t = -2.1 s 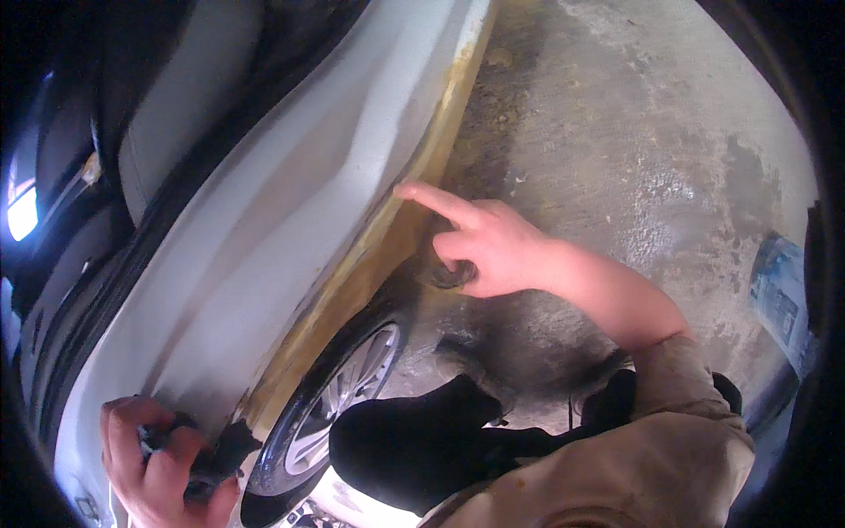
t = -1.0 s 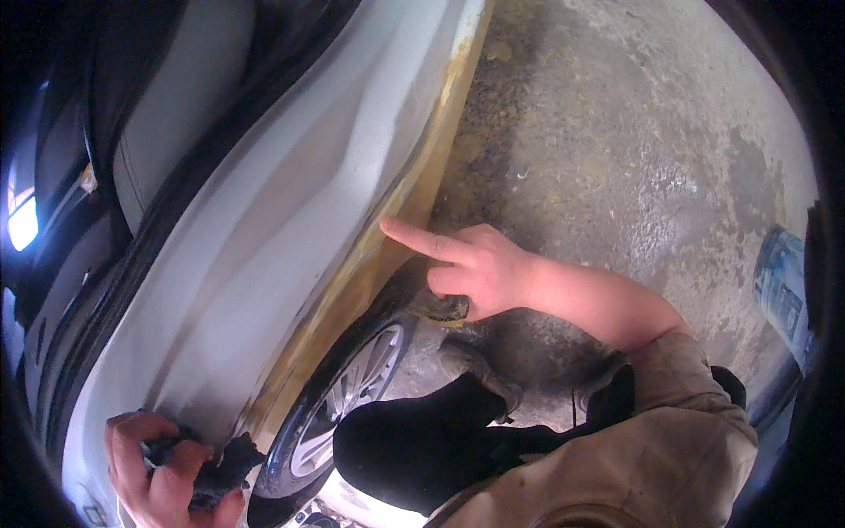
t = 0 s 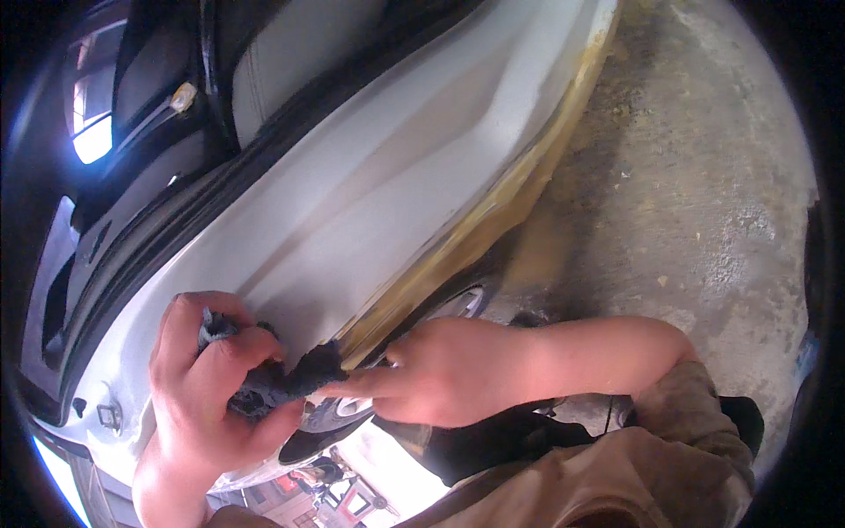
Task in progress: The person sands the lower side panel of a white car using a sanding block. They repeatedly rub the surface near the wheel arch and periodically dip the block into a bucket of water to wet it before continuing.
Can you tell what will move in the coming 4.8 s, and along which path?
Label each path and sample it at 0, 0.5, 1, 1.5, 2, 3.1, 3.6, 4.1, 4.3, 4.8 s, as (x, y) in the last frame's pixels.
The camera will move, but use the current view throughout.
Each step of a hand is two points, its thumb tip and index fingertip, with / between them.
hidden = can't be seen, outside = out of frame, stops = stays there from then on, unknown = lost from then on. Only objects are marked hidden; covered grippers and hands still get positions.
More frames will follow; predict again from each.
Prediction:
dark blue-grey rag: (268, 380) (241, 368) (247, 353) (259, 351) (260, 340) (244, 362) (240, 388) (240, 389) (243, 392) (251, 396)
dark sanding block: (407, 433) (465, 365) (357, 467) (364, 464) (309, 498) (435, 406) (521, 260) (577, 171) (545, 236) (500, 295)
left hand: (281, 391)/(266, 354) (272, 383)/(247, 342) (280, 364)/(256, 332) (287, 369)/(256, 327) (293, 359)/(262, 317) (284, 375)/(254, 344) (270, 397)/(239, 363) (268, 401)/(236, 364) (271, 409)/(230, 365) (285, 409)/(240, 370)
right hand: (404, 399)/(363, 378) (460, 342)/(443, 327) (336, 441)/(257, 424) (346, 434)/(269, 413) (314, 470)/(232, 445) (438, 377)/(440, 364) (520, 257)/(538, 247) (574, 174)/(593, 166) (539, 239)/(562, 227) (506, 307)/(494, 283)

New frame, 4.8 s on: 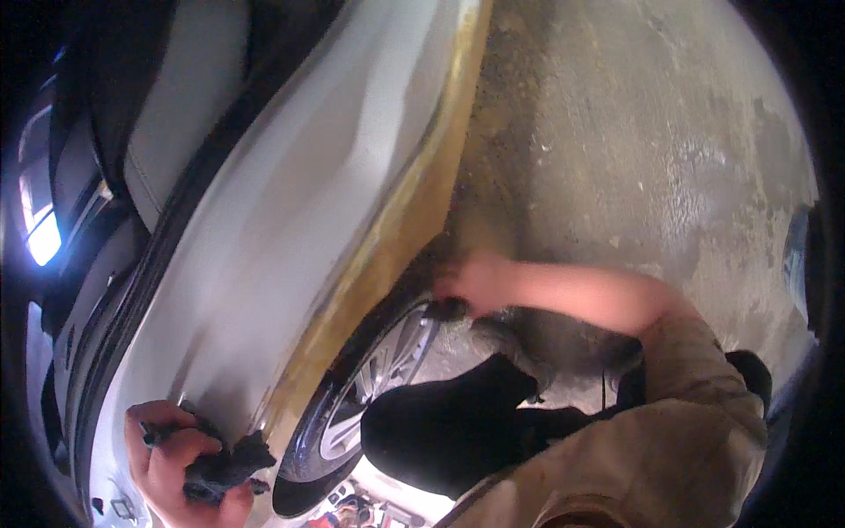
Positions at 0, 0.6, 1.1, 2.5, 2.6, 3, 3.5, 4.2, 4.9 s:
dark blue-grey rag: (218, 470) (297, 358) (400, 205) (356, 268) (356, 249) (192, 420) (182, 464) (186, 469) (193, 477)
dark sanding block: (446, 306) (465, 230) (507, 172) (476, 159) (464, 213) (339, 330) (341, 301) (356, 278) (371, 250)
left hand: (248, 476)/(203, 449) (291, 399)/(289, 378) (379, 235)/(382, 201) (346, 316)/(345, 306) (346, 292)/(342, 282) (202, 409)/(193, 411) (194, 442)/(182, 457) (191, 447)/(178, 460) (215, 447)/(193, 445)
right hand: (456, 316)/(436, 297) (464, 246)/(464, 225) (501, 166)/(492, 168) (464, 168)/(441, 134) (440, 211)/(430, 169) (348, 333)/(324, 276) (328, 329)/(327, 254) (368, 267)/(355, 212) (378, 267)/(350, 228)

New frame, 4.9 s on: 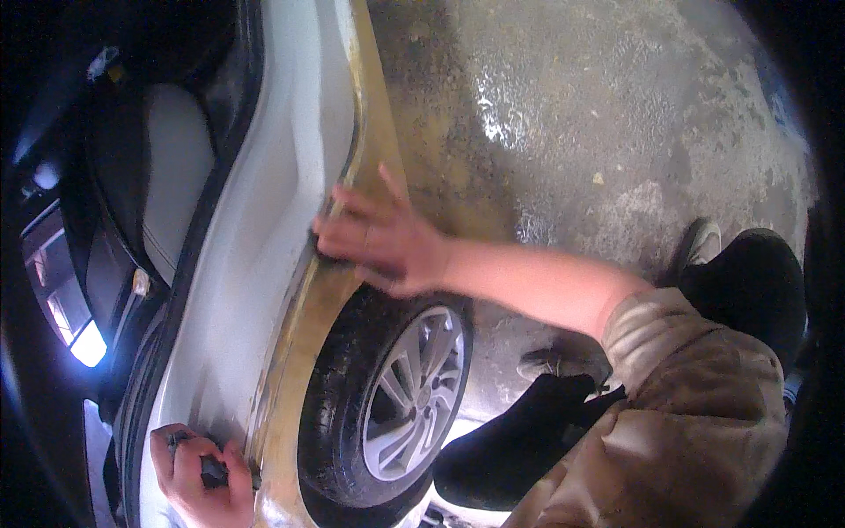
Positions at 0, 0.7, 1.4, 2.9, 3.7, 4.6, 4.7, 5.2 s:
dark blue-grey rag: (213, 470) (216, 467) (222, 472) (220, 472) (228, 472) (237, 474) stops
dark sanding block: (346, 256) (378, 210) (367, 203) (380, 182) (343, 267) (370, 248) (350, 268) (384, 238)
left hand: (231, 441)/(215, 444) (232, 440)/(217, 447) (237, 444)/(216, 450) (239, 441)/(220, 446) (251, 446)/(227, 448) (257, 451)/(235, 454) stops
right hand: (360, 272)/(319, 241) (380, 243)/(360, 188) (334, 254)/(370, 160) (334, 285)/(366, 174) (347, 370)/(334, 250) (349, 357)/(350, 244) (350, 353)/(339, 256) (354, 330)/(367, 229)

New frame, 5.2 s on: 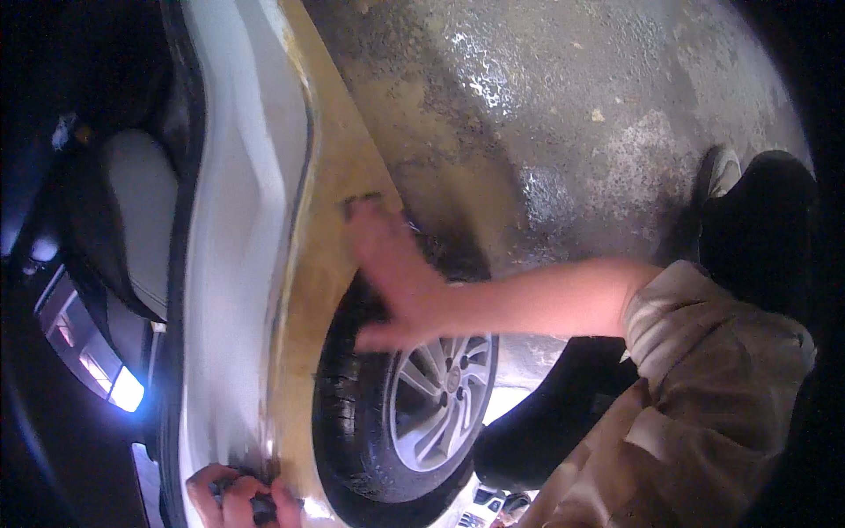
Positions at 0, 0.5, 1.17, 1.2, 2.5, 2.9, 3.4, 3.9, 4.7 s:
dark blue-grey rag: (261, 506) (267, 511) (269, 508) (270, 506) (246, 497) hidden hidden hidden (311, 302)
dark sanding block: (370, 227) (366, 215) (385, 204) (382, 211) (354, 238) (345, 259) (349, 218) (343, 166) (348, 164)
left hand: (271, 479)/(253, 484) (277, 483)/(259, 488) (284, 488)/(262, 492) (284, 488)/(262, 492) (292, 492)/(270, 496) (293, 495)/(271, 498) (294, 498)/(271, 496) (293, 484)/(280, 470) (330, 331)/(319, 314)
right hand: (359, 331)/(349, 222) (356, 333)/(335, 237) (360, 310)/(365, 203) (361, 314)/(361, 207) (338, 330)/(326, 209) (326, 338)/(311, 202) (320, 273)/(316, 160) (299, 209)/(318, 106) (325, 214)/(346, 124)

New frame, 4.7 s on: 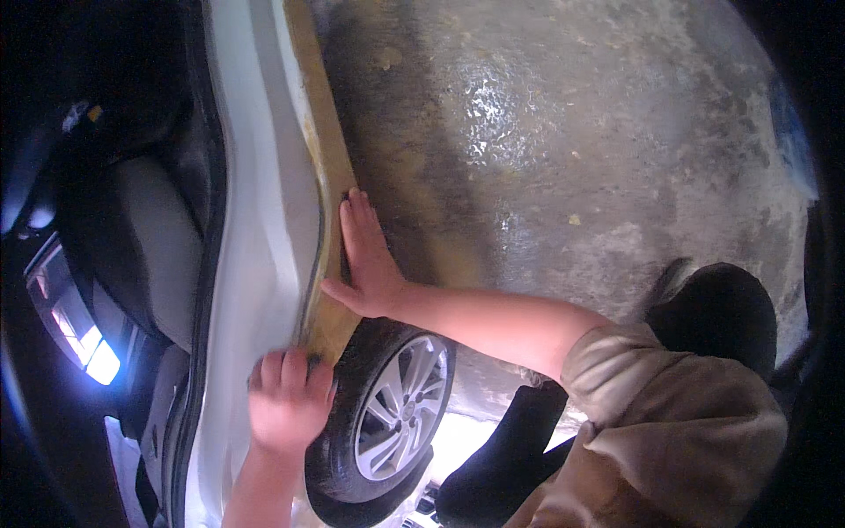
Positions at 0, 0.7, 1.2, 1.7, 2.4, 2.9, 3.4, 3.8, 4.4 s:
dark blue-grey rag: (310, 360) (266, 129) (248, 76) stops
dark sanding block: (347, 244) (341, 222) (342, 230) (330, 227) (338, 244) (365, 276) (343, 230) (337, 184) (317, 117)
left hand: (322, 381)/(317, 372) (286, 122)/(271, 113) (264, 62)/(245, 58) (263, 62)/(245, 59) (261, 59)/(241, 55) (255, 58)/(235, 56) (262, 62)/(247, 59) stops
right hand: (324, 283)/(350, 206) (310, 255)/(335, 168) (309, 275)/(328, 177) (299, 255)/(316, 157) (305, 283)/(327, 182) (333, 334)/(335, 237) (314, 254)/(332, 158) (309, 203)/(325, 107) (301, 213)/(331, 115)

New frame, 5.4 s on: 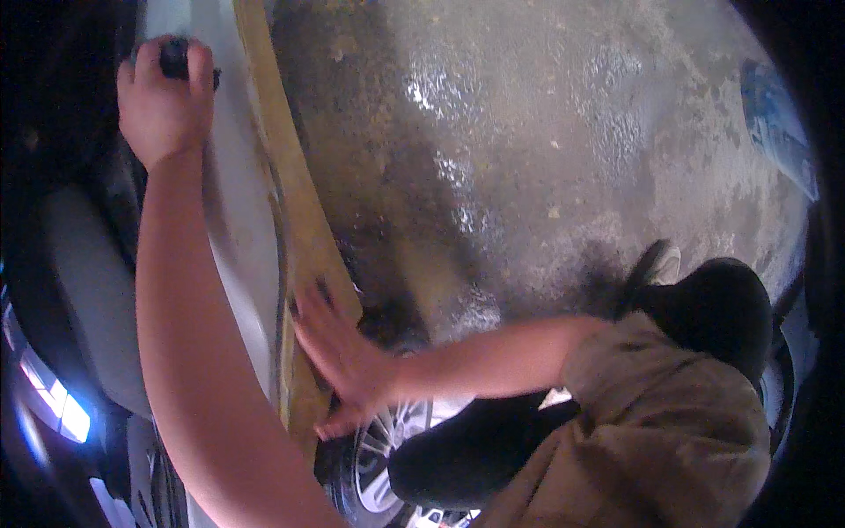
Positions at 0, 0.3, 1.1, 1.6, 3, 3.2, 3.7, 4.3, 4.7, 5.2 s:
dark blue-grey rag: (176, 59) (165, 57) (180, 74) hidden (190, 68) (188, 68) (189, 64) (184, 69) (188, 68) (193, 67)
dark sanding block: (313, 337) (301, 301) (261, 157) (242, 50) (276, 46) (261, 6) (253, 40) (246, 90) (267, 114) outside
right hand: (316, 425)/(286, 301) (291, 369)/(281, 235) (249, 247)/(263, 124) (218, 91)/(250, 3) (246, 59)/outside outside (230, 7)/outside (256, 133)/(242, 63) (256, 124)/(245, 49) (227, 22)/outside

